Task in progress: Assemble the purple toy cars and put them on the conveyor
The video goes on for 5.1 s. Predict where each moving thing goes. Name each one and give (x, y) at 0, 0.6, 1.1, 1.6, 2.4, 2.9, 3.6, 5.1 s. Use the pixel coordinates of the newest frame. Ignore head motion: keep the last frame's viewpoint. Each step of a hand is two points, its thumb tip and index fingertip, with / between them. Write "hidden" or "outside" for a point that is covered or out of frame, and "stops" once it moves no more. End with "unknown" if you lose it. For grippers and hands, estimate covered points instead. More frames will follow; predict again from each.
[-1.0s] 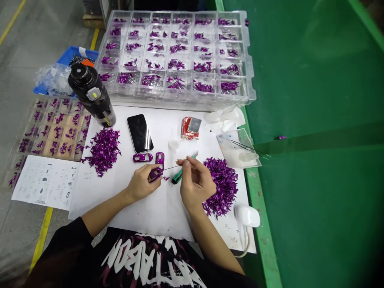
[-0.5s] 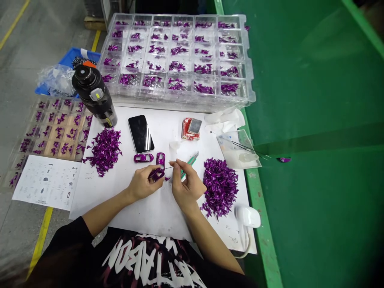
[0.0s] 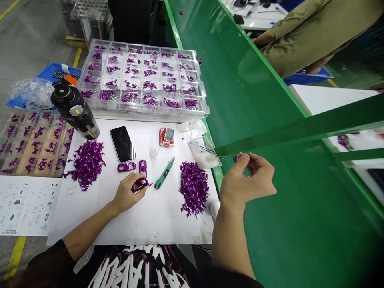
purple toy car: (139, 185) (143, 188) (228, 193) outside hidden hidden hidden hidden
purple toy car: (240, 161) (240, 161) (240, 161) (247, 167) (136, 172) (136, 177) (135, 175) (137, 178)
small white glue bottle: (154, 154) (154, 154) (154, 154) (154, 154) (165, 168) (177, 182) (161, 192) (153, 152)
left hand: (146, 187)/(146, 179) (141, 189)/(141, 178) (151, 198)/(156, 184) (151, 189)/(153, 187) (140, 175)/(140, 163) (140, 177)/(137, 166) (140, 176)/(136, 165) (143, 179)/(140, 170)
right hand: (246, 154)/(247, 152) (146, 197)/(147, 185) (225, 198)/(229, 197) (249, 167)/(251, 173) (153, 154)/(158, 148) (167, 170)/(174, 180) (150, 183)/(150, 190) (180, 191)/(177, 189)

